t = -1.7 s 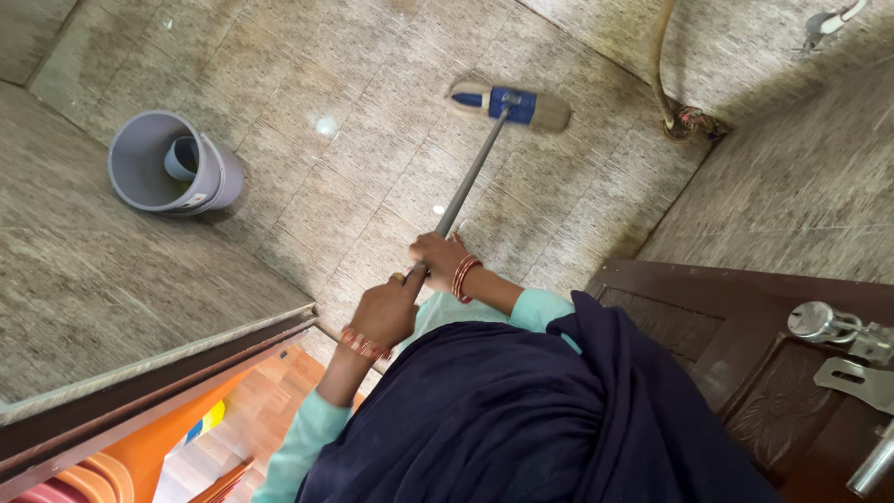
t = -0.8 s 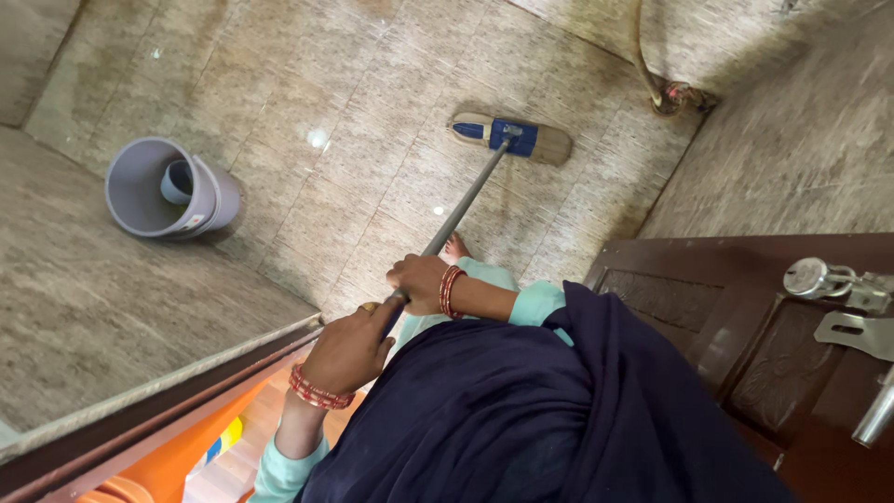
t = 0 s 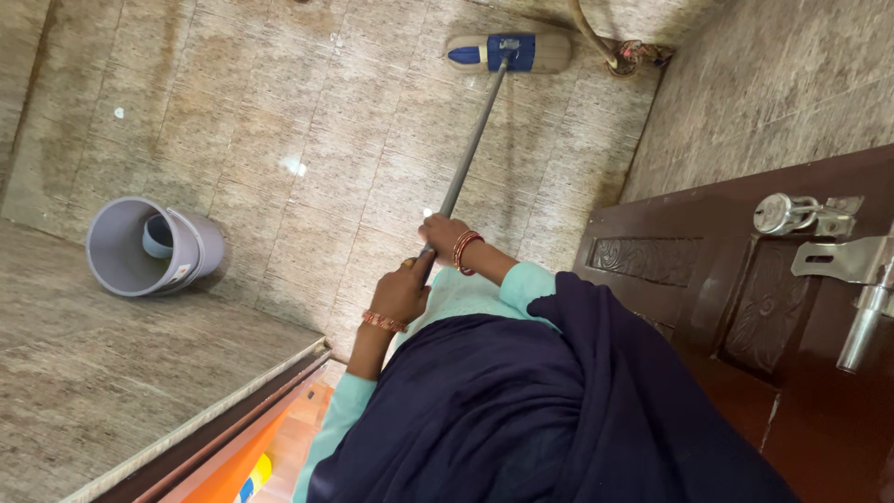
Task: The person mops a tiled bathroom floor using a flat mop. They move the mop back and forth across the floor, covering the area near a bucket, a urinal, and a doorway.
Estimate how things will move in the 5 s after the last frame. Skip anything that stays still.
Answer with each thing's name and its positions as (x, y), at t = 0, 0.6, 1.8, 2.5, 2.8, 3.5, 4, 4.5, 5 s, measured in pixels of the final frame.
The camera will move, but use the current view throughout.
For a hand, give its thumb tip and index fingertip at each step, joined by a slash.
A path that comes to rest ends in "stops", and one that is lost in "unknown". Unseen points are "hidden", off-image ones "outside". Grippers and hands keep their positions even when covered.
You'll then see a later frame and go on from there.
flat mop with blue head and grey handle: (504, 63) (542, 110) (626, 106) (654, 94) (657, 116) (635, 73) (562, 130) (564, 110) (544, 147)
left hand: (427, 291)/(431, 251) (419, 320)/(427, 277) (523, 283)/(533, 241) (546, 285)/(560, 242) (562, 292)/(577, 247) (494, 262)/(510, 232) (442, 313)/(458, 281) (442, 291)/(459, 260) (433, 327)/(441, 292)
right hand: (429, 253)/(426, 239) (424, 284)/(422, 269) (504, 244)/(513, 235) (533, 233)/(545, 232) (539, 242)/(553, 241) (498, 224)/(508, 218) (442, 272)/(453, 260) (452, 259)/(455, 246) (432, 289)/(437, 276)

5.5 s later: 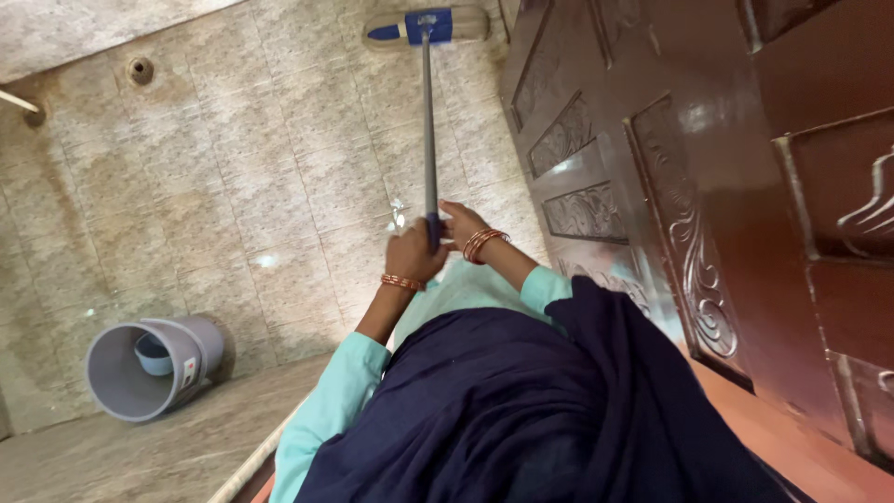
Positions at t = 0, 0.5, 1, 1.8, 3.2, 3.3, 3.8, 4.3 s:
flat mop with blue head and grey handle: (426, 35) (443, 85) (469, 123) (436, 183) (327, 152) (319, 143) (357, 158) (328, 134)
left hand: (445, 247)/(429, 227) (509, 274)/(532, 244) (543, 295)/(560, 266) (565, 330)/(561, 302) (480, 288)/(481, 255) (469, 287)/(471, 252) (541, 285)/(543, 259) (507, 252)/(504, 230)
right hand: (440, 210)/(442, 206) (518, 279)/(523, 248) (559, 322)/(562, 283) (576, 360)/(567, 314) (498, 303)/(488, 263) (485, 289)/(480, 253) (564, 307)/(549, 260) (526, 268)/(513, 240)

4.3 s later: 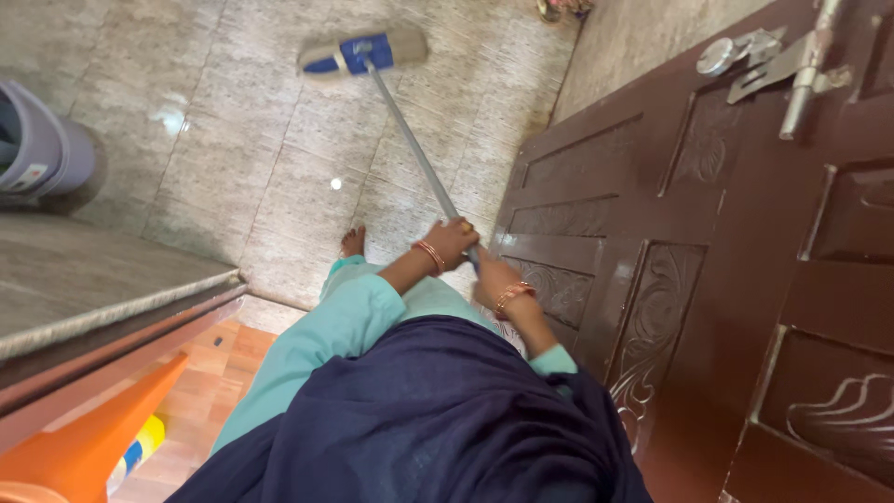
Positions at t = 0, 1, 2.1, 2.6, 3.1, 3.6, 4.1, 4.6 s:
flat mop with blue head and grey handle: (369, 63) (403, 65) (462, 18) outside (483, 6) outside outside outside
left hand: (468, 263)/(475, 242) (537, 252)/(539, 231) (656, 177)/(653, 153) (596, 88)/(587, 66) (737, 38)/(719, 17) outside outside outside
right hand: (482, 283)/(482, 253) (556, 269)/(552, 234) (690, 190)/(681, 148) (621, 99)/(605, 65) (794, 27)/outside (638, 27)/(612, 9) (644, 54)/(609, 45) outside

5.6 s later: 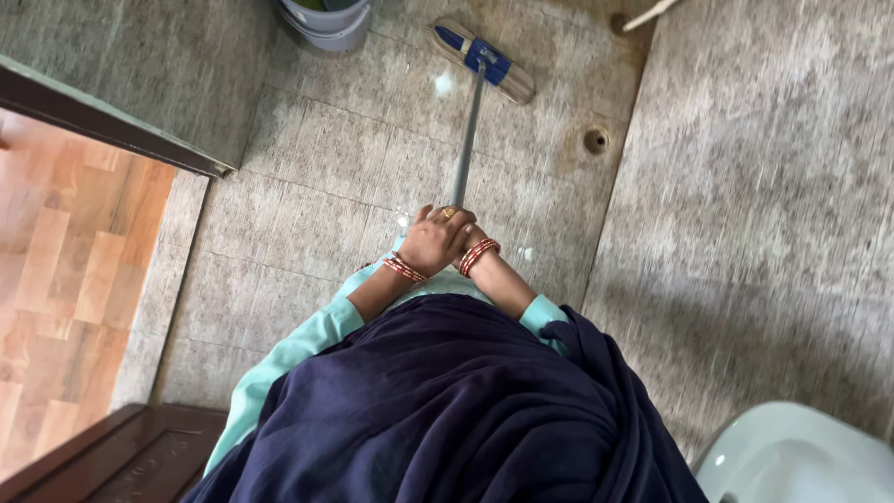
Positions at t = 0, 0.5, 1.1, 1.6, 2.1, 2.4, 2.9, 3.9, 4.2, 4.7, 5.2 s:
flat mop with blue head and grey handle: (482, 67) (507, 130) (525, 83) (509, 135) (517, 60) (525, 56) (535, 35) (561, 22) outside (574, 23) outside
left hand: (470, 232)/(472, 220) (523, 286)/(505, 273) (555, 230)/(542, 228) (583, 241)/(559, 237) (556, 205)/(546, 200) (583, 215)/(562, 213) (575, 212)/(561, 205) (589, 174)/(584, 164) (566, 157)/(566, 142) (580, 194)/(586, 164) (554, 175)/(557, 153)
right hand: (428, 235)/(427, 216) (459, 292)/(445, 272) (498, 261)/(483, 241) (508, 261)/(492, 243) (516, 242)/(502, 224) (511, 240)/(498, 222) (512, 242)/(500, 223) (534, 213)/(525, 199) (523, 155)/(515, 159) (531, 183)/(513, 190) (542, 159)/(526, 176)

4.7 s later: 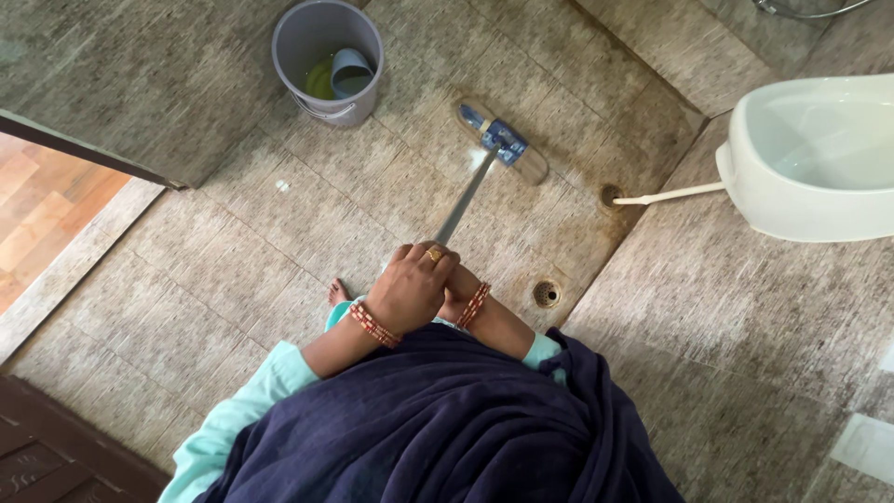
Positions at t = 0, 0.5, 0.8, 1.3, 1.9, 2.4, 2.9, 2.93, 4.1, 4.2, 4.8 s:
flat mop with blue head and grey handle: (499, 145) (506, 123) (518, 121) (466, 125) (499, 133) (428, 151) (437, 158) (435, 161) (370, 202) (335, 215) (363, 202)
left hand: (439, 285)/(454, 261) (443, 263)/(452, 245) (425, 259)/(441, 240) (357, 234)/(379, 218) (374, 255)/(391, 241) (318, 259)/(344, 248) (314, 303)/(331, 280) (309, 302)/(326, 281) (177, 302)/(204, 283) (131, 300)/(158, 286) (184, 301)/(202, 287)
right hand: (426, 261)/(409, 260) (446, 246)/(429, 254) (430, 236)/(414, 237) (358, 231)/(347, 222) (387, 241)/(373, 239) (347, 243)/(331, 237) (329, 262)/(319, 267) (325, 261)/(314, 267) (225, 271)/(208, 268) (183, 270)/(163, 267) (228, 276)/(216, 272)

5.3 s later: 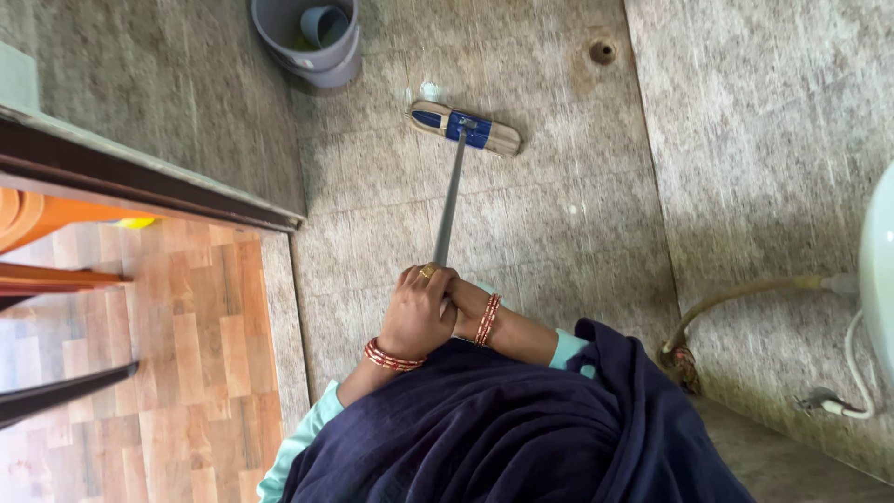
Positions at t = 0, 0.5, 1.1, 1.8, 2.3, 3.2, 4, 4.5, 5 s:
flat mop with blue head and grey handle: (464, 134) (481, 110) (501, 184) (485, 121) (445, 226) (453, 200) (486, 151) (462, 227) (435, 206)
left hand: (445, 301)/(451, 276) (483, 304)/(486, 278) (488, 358)/(486, 335) (477, 307)/(475, 284) (394, 387)/(399, 363) (397, 365)/(406, 336) (445, 334)/(448, 310) (437, 352)/(438, 341) (407, 346)/(406, 325)
right hand: (433, 278)/(419, 279) (467, 272)/(457, 280) (458, 330)/(446, 327) (458, 273)/(449, 284) (390, 350)/(376, 352) (398, 327)/(384, 326) (434, 299)/(424, 309) (429, 314)/(414, 316) (396, 309)/(381, 312)

